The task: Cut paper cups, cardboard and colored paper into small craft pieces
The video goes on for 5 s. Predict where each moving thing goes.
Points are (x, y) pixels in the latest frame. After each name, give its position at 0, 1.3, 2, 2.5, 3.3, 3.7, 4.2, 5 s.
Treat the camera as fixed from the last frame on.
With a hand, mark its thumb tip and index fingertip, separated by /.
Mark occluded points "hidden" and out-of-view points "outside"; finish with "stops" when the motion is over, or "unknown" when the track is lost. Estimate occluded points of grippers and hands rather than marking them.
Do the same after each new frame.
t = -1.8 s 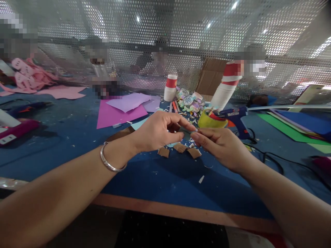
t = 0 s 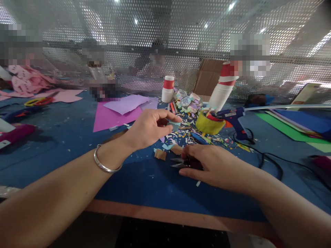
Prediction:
small light blue paper piece: (175, 125) (184, 133) (185, 136) (186, 138) (187, 136) (188, 137) (179, 123) (179, 121)
dark red thread snips: (188, 163) (195, 167) stops
left hand: (174, 129)/(181, 123) (185, 137)/(193, 134) (189, 141)/(185, 127) (190, 141)/(188, 132) (193, 132)/(187, 135) (193, 141)/(187, 137) (177, 123)/(175, 123) (178, 122)/(176, 121)
right hand: (181, 169)/(187, 164) (190, 133)/(192, 138) (187, 138)/(194, 144) (189, 138)/(195, 144) (189, 139)/(192, 141) (187, 138)/(192, 141) (206, 128)/(209, 131) (216, 137)/(217, 140)

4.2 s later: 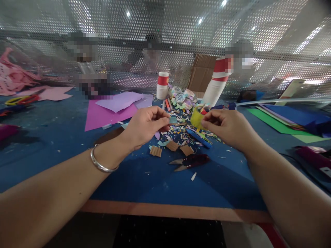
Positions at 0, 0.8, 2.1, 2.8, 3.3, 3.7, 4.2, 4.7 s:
small light blue paper piece: (173, 120) (173, 117) (160, 104) (172, 115) (176, 119) (176, 121) (176, 120) (180, 124)
dark red thread snips: (190, 162) (190, 162) (190, 164) (200, 137) (177, 126) (189, 123) (187, 126) (187, 127)
left hand: (171, 120)/(169, 120) (172, 118)/(170, 118) (158, 105)/(157, 105) (171, 116)/(168, 117) (175, 119)/(173, 120) (175, 120)/(173, 120) (174, 121)/(173, 121) (179, 126)/(177, 124)
right hand: (199, 124)/(202, 127) (209, 133)/(210, 136) (199, 165)/(198, 169) (197, 132)/(199, 139) (180, 124)/(182, 124) (190, 123)/(189, 126) (187, 130)/(184, 132) (189, 128)/(184, 132)

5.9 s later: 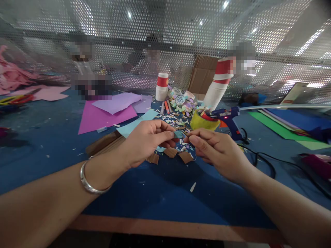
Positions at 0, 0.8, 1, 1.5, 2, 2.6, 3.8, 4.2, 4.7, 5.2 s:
small light blue paper piece: (178, 134) (179, 135) (179, 136) (179, 137) (180, 137) (178, 137) hidden (187, 138) (183, 140) (184, 137)
dark red thread snips: (187, 136) (187, 137) (186, 138) (186, 139) (186, 140) (185, 141) (199, 128) (198, 127) (195, 136) (196, 135)
left hand: (176, 133)/(175, 134) (178, 134)/(176, 134) (178, 134)/(177, 135) (179, 136)/(176, 136) (179, 137)/(176, 137) (178, 136)/(176, 136) (184, 142)/(194, 144) (184, 143)/(186, 134) (190, 143)/(181, 142) (188, 140)/(181, 141)
right hand: (188, 136)/(186, 145) (187, 137)/(185, 144) (188, 137)/(186, 145) (187, 137)/(185, 146) (187, 140)/(185, 148) (186, 139)/(185, 148) (191, 136)/(202, 145) (187, 137)/(195, 141) (184, 141)/(190, 146) (185, 139)/(190, 144)

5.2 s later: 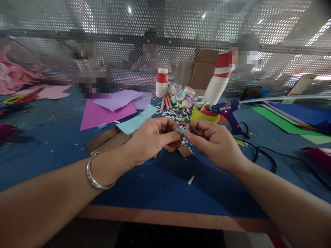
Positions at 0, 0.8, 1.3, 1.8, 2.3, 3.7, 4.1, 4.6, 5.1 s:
dark red thread snips: (193, 129) (186, 131) (185, 133) (185, 134) (185, 134) (185, 133) (185, 133) (183, 133) (185, 130)
left hand: (185, 134)/(179, 135) (181, 128)/(176, 129) (187, 133)/(177, 133) (185, 132)/(177, 132) (185, 132)/(176, 133) (184, 130)/(175, 131) (184, 130)/(176, 131) (182, 129)/(173, 130) (181, 128)/(173, 128)
right hand: (182, 133)/(187, 138) (182, 132)/(188, 143) (181, 134)/(193, 147) (182, 135)/(193, 148) (181, 135)/(191, 148) (184, 132)/(192, 147) (184, 132)/(196, 148) (182, 131)/(191, 146) (185, 127)/(193, 145)

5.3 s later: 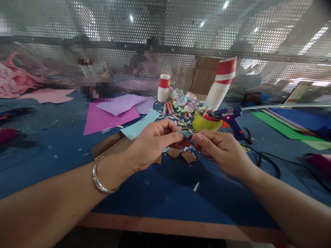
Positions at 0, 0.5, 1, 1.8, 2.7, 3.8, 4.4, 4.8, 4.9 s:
small light blue paper piece: (184, 134) (184, 135) (185, 136) (191, 139) (192, 146) (185, 139) (183, 146) (185, 149) (186, 149)
dark red thread snips: (191, 136) (191, 136) (191, 138) (194, 131) (204, 150) (207, 155) stops
left hand: (188, 134)/(179, 135) (187, 136)/(179, 136) (186, 136)/(178, 136) (185, 140)/(189, 141) (184, 144)/(190, 149) (184, 140)/(175, 135) (182, 146)/(176, 137) (184, 153)/(180, 145) (186, 155)/(182, 146)
right hand: (191, 134)/(200, 152) (190, 134)/(203, 153) (191, 136)/(206, 155) (193, 130)/(195, 142) (196, 143)/(205, 150) (188, 140)/(192, 151) (191, 150)/(187, 153) (191, 150)/(191, 155) (192, 151)/(192, 155)

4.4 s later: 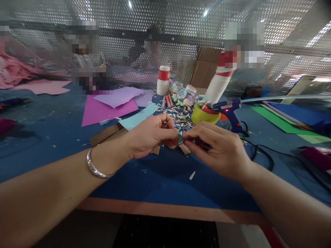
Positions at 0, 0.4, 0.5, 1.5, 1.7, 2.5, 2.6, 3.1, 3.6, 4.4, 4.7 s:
small light blue paper piece: (180, 137) (182, 140) (183, 140) (183, 134) (183, 132) (184, 130) (183, 131) (183, 126) (178, 125) (178, 126) hidden
left hand: (179, 136)/(173, 128) (181, 143)/(177, 135) (183, 145)/(179, 137) (184, 139)/(178, 130) (186, 138)/(177, 130) (185, 136)/(181, 137) (183, 136)/(180, 140) (179, 134)/(175, 138) (178, 131)/(171, 132) (178, 128)/(175, 132) (178, 137)/(174, 143)
right hand: (188, 140)/(183, 143) (188, 141)/(188, 145) (188, 142)/(188, 145) (187, 135)/(186, 137) (187, 135)/(185, 135) (187, 133)/(188, 136) (187, 134)/(188, 136) (184, 132)/(185, 134) (179, 130)/(182, 133) (179, 128)/(183, 133) (180, 133)/(184, 139)

